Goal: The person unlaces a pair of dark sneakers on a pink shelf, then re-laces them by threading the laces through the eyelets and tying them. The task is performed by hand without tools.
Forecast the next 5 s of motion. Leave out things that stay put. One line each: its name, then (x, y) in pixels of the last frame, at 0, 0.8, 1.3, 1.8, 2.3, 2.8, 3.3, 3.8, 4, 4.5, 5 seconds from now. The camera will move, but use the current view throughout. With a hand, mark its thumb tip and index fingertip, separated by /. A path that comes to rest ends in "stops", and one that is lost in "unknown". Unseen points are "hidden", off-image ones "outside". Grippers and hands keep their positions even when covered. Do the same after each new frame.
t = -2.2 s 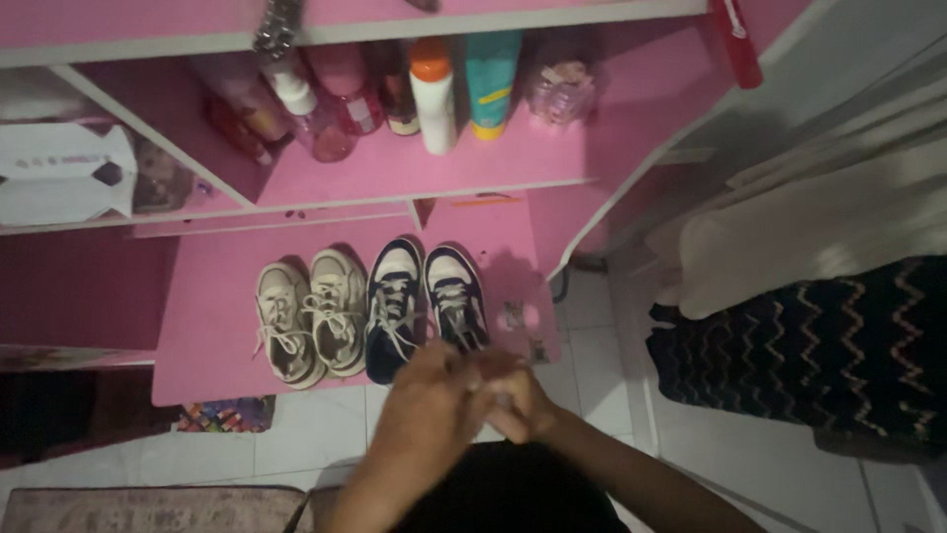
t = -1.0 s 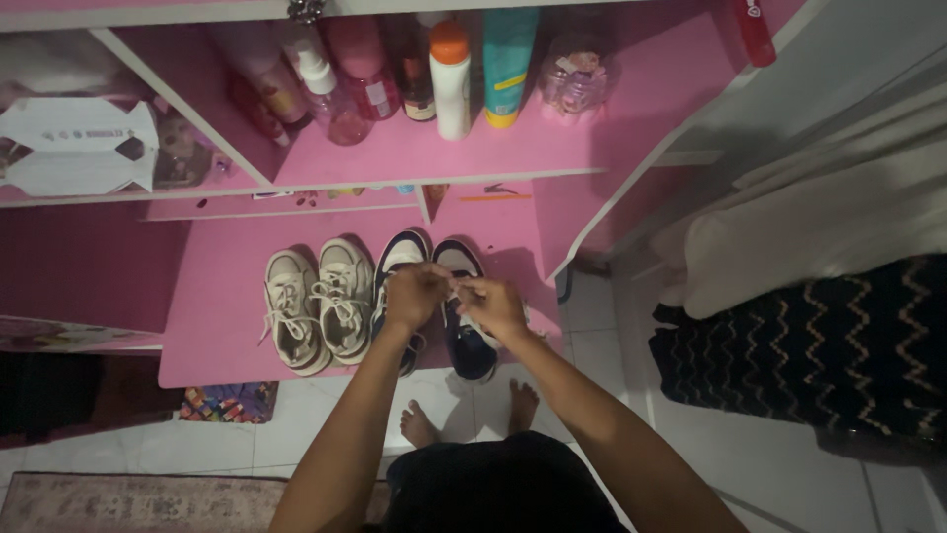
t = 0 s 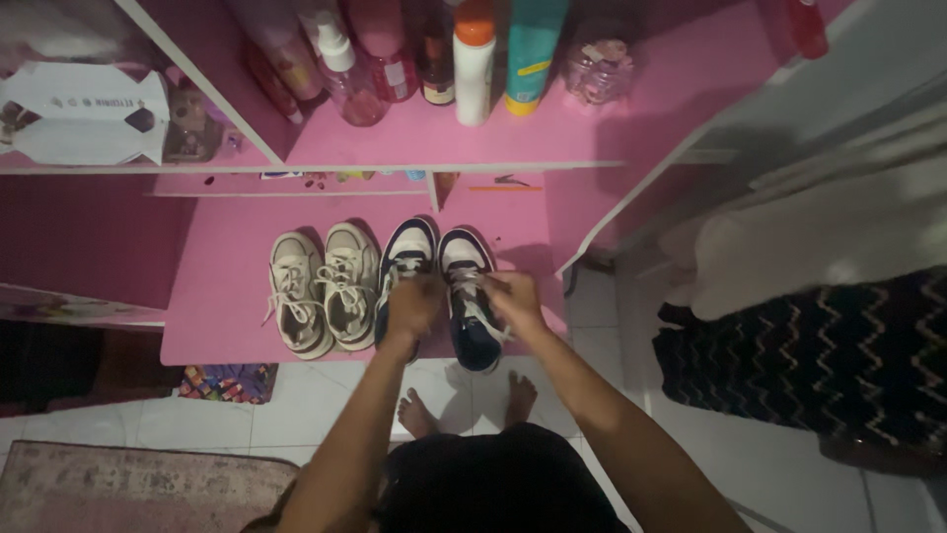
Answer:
navy and white sneaker: (471, 298) (468, 296) (468, 298) (467, 298) (467, 296) (468, 288) (467, 293) (454, 314) (454, 314) (466, 303) (461, 301)
white shoelace: (471, 293) (462, 293) (459, 296) (459, 296) (458, 292) (463, 284) (457, 276) (438, 232) (442, 224) (473, 235) (502, 257)
left hand: (447, 285)/(439, 283) (446, 308)/(444, 303) (444, 315)/(446, 308) (444, 314)/(446, 307) (447, 310)/(448, 306) (442, 298)/(437, 286) (367, 213)/(364, 207) (395, 209)/(404, 204) (445, 278)/(433, 268) (447, 293)/(439, 295) (487, 268)/(493, 264)
right hand: (479, 279)/(479, 282) (469, 310)/(469, 306) (466, 305)/(467, 303) (465, 302)/(464, 299) (461, 306)/(461, 302) (482, 288)/(504, 259) (463, 314)/(497, 292) (445, 254)/(448, 275) (449, 214)/(441, 239) (495, 195)/(473, 211) (519, 277)/(532, 276)

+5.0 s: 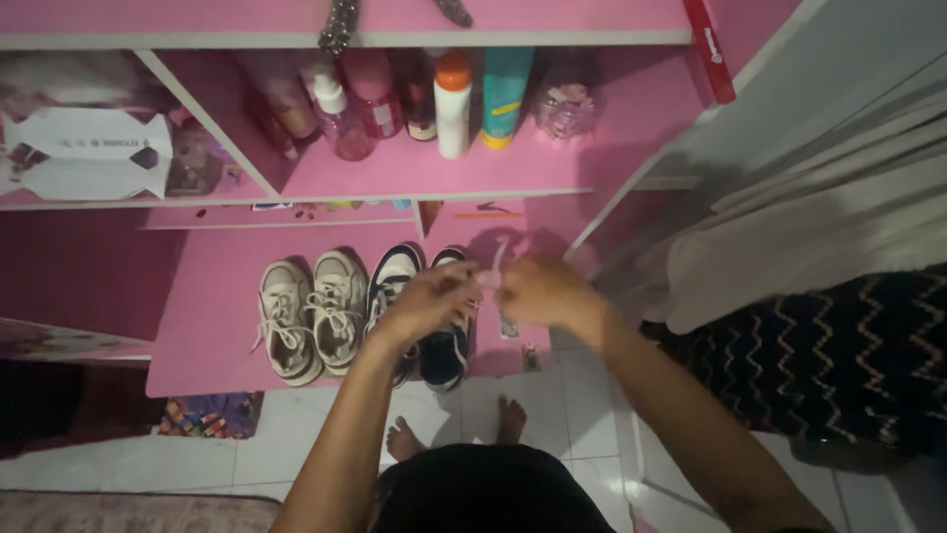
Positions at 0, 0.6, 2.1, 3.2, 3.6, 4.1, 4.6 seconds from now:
white shoelace: (488, 277) (480, 303) (455, 307) stops
left hand: (475, 286)/(480, 283) (474, 295)/(478, 295) (446, 329)/(445, 324) (447, 336)/(455, 327) (448, 337)/(457, 329) stops
right hand: (504, 294)/(516, 294) (492, 312)/(504, 312) (471, 314)/(469, 322) (462, 317)/(471, 325) (461, 317)/(469, 322) (465, 329)/(470, 332) (464, 324)/(466, 329)

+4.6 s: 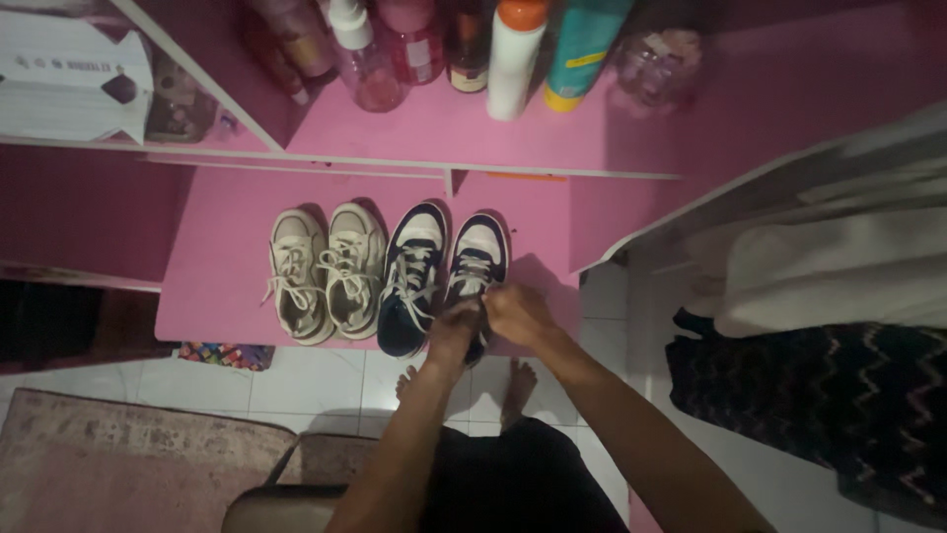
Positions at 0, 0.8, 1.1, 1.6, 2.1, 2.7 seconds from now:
navy and white sneaker: (475, 281) (479, 283) (481, 288) (484, 291) (481, 289) (499, 266)
white shoelace: (476, 277) (483, 279) (496, 287) (496, 291) (495, 284) (501, 252)
left hand: (476, 310)/(481, 304) (479, 306)/(481, 305) (481, 305)/(485, 312) (483, 340)/(477, 329) (481, 334)/(473, 338) (497, 287)/(491, 293)
right hand: (488, 301)/(489, 305) (495, 331)/(504, 295) (500, 336)/(515, 337) (500, 331)/(513, 337) (500, 321)/(513, 331) (512, 300)/(517, 297)

